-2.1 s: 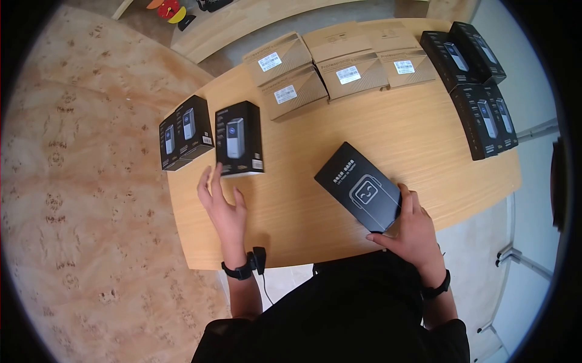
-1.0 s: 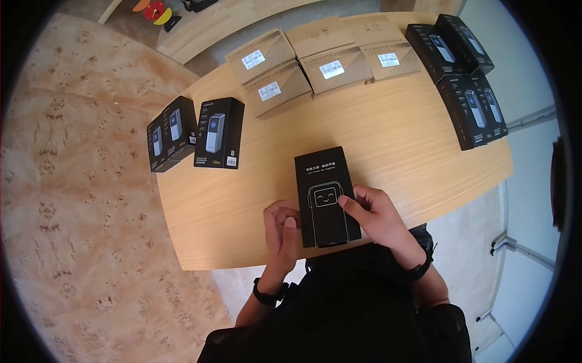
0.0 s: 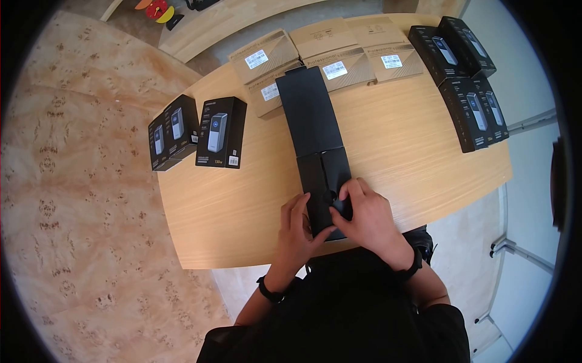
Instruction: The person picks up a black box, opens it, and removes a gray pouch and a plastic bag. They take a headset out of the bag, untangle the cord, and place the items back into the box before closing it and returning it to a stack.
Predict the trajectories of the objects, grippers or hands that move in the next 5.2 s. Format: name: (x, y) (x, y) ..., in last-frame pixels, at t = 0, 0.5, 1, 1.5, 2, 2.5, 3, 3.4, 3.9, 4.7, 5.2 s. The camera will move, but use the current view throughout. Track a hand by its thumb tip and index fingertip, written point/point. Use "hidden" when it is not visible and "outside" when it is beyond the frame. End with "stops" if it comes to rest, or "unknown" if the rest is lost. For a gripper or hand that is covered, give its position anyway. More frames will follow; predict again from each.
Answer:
black box with smiley line drawing: (326, 192) (325, 193) (327, 193) (328, 193) (327, 195) (324, 200) (313, 198) stops
gray drawstring pouch: hidden (324, 193) (324, 193) (324, 193) (324, 194) (318, 200) (268, 138) (225, 122) (197, 120) (213, 119) (207, 123)
left hand: (331, 228)/(305, 193) (317, 230)/(299, 201) (287, 220)/(274, 197) (314, 224)/(306, 203) (332, 245)/(309, 197) (310, 217)/(298, 176) (299, 171)/(269, 119) (299, 145)/(287, 145) (243, 124)/(249, 125) (299, 158)/(282, 158) (302, 170)/(286, 168)
right hand: (335, 209)/(348, 196) (335, 209)/(347, 195) (358, 203)/(366, 173) (359, 204)/(357, 188) (345, 213)/(337, 193) (343, 207)/(340, 192) (343, 129)/(343, 111) (309, 126)/(303, 109) (308, 153)/(296, 129) (314, 155)/(316, 148) (313, 145)/(292, 127)

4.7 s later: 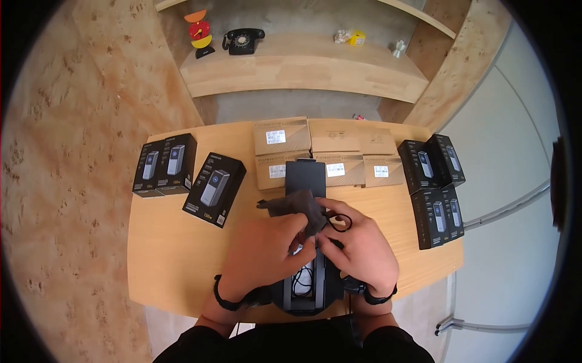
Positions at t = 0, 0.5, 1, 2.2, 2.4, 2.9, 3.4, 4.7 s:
gray drawstring pouch: (297, 209) (298, 212) (333, 197) (304, 202) (303, 201) (301, 205) (298, 214) (306, 191)
left hand: (310, 242)/(295, 239) (313, 253)/(301, 249) (272, 197)/(259, 176) (253, 175)/(258, 169) (251, 178)/(258, 170) (255, 179)/(261, 173) (260, 186)/(266, 180) (247, 167)/(256, 163)
right hand: (320, 242)/(321, 237) (321, 234)/(310, 217) (354, 220)/(339, 192) (325, 216)/(323, 182) (327, 217)/(325, 184) (319, 221)/(315, 191) (313, 224)/(313, 191) (381, 198)/(382, 192)

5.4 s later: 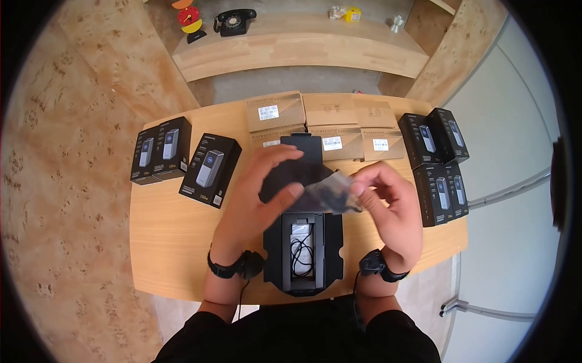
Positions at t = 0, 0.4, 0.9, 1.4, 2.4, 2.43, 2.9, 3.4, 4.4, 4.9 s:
clear plastic bag: (334, 194) (306, 205) (307, 207) (308, 215) (306, 205) (307, 205) (303, 206) (302, 194) (304, 192) (301, 197)
black wired headset: (335, 199) (303, 212) (304, 215) (305, 218) hidden hidden hidden hidden hidden hidden
left hand: (300, 185)/(294, 156) (299, 198)/(297, 195) (301, 202)/(302, 199) (300, 205)/(301, 201) (305, 201)/(300, 208) (305, 202)/(299, 208) (301, 203)/(294, 207) (318, 217)/(297, 216) (299, 201)/(286, 208) (287, 196)/(275, 203)
right hand: (357, 185)/(356, 185) (325, 199)/(323, 197) (324, 204)/(323, 200) (323, 208)/(323, 207) (318, 200)/(319, 200) (318, 200)/(320, 199) (309, 196)/(317, 200) (306, 198)/(310, 203) (306, 199)/(317, 200) (310, 198)/(325, 199)

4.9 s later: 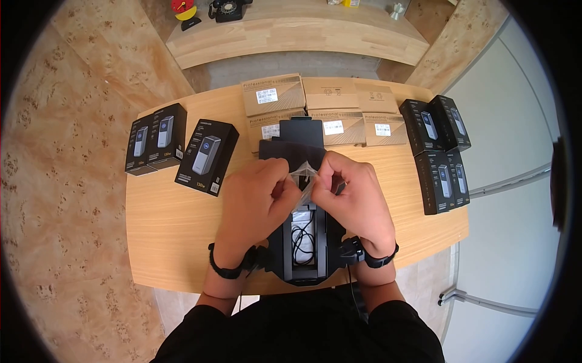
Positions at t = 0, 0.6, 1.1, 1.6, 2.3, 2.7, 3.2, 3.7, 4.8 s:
clear plastic bag: (304, 182) (297, 187) (315, 189) (314, 185) (304, 162) (309, 162) stops
black wired headset: hidden hidden hidden hidden (292, 159) (297, 160) (299, 166) (297, 167) (302, 167)
left hand: (289, 181)/(276, 189) (290, 185)/(274, 192) (311, 196)/(296, 200) (312, 196)/(301, 191) (285, 164)/(289, 145) (299, 170)/(298, 143) (280, 161)/(292, 143) (282, 159)/(293, 144) (274, 158)/(279, 148)
right hand: (313, 183)/(329, 185) (318, 188)/(319, 184) (311, 202)/(313, 196) (315, 200)/(311, 189) (318, 182)/(316, 159) (315, 180)/(314, 162) (315, 178)/(314, 164) (309, 183)/(311, 164) (321, 182)/(319, 165)

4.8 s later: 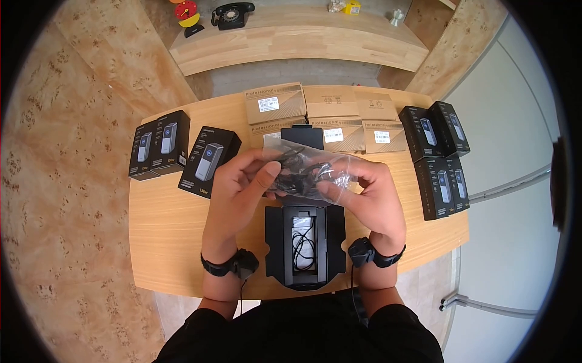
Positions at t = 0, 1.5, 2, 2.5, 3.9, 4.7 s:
clear plastic bag: (307, 172) (204, 157) (199, 166) stops
black wired headset: (302, 174) (350, 162) (324, 181) (327, 176) (299, 186) (300, 189)
left hand: (275, 165)/(281, 156) (188, 152)/(180, 148) (289, 184)/(288, 156) (282, 181)/(286, 179) stops
right hand: (320, 188)/(318, 172) (360, 162)/(358, 148) (334, 183)/(330, 169) (344, 177)/(339, 165) (313, 198)/(318, 186) (312, 203)/(315, 186)

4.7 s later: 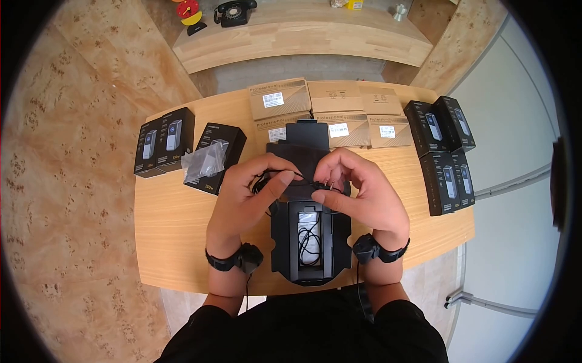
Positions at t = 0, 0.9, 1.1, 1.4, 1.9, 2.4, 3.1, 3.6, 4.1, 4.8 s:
black wired headset: (305, 183) (278, 187) (285, 187) (284, 180) (254, 150) (337, 183) (360, 189) (388, 161) (383, 161) (271, 177)
left hand: (290, 175)/(294, 173) (275, 163)/(283, 163) (274, 163)/(287, 161) (256, 158)/(272, 152) (225, 150)/(227, 129) (253, 147)/(255, 132) (339, 197)/(352, 202) (325, 190)/(322, 211) (280, 152)/(288, 176) (207, 147)/(230, 156)
right hand: (318, 197)/(320, 180) (325, 205)/(318, 193) (315, 215)/(309, 201) (301, 210)/(300, 189) (301, 211)/(298, 202) (349, 177)/(347, 174) (380, 162)/(367, 163) (414, 137)/(402, 137) (408, 138)/(397, 141) (312, 184)/(311, 177)

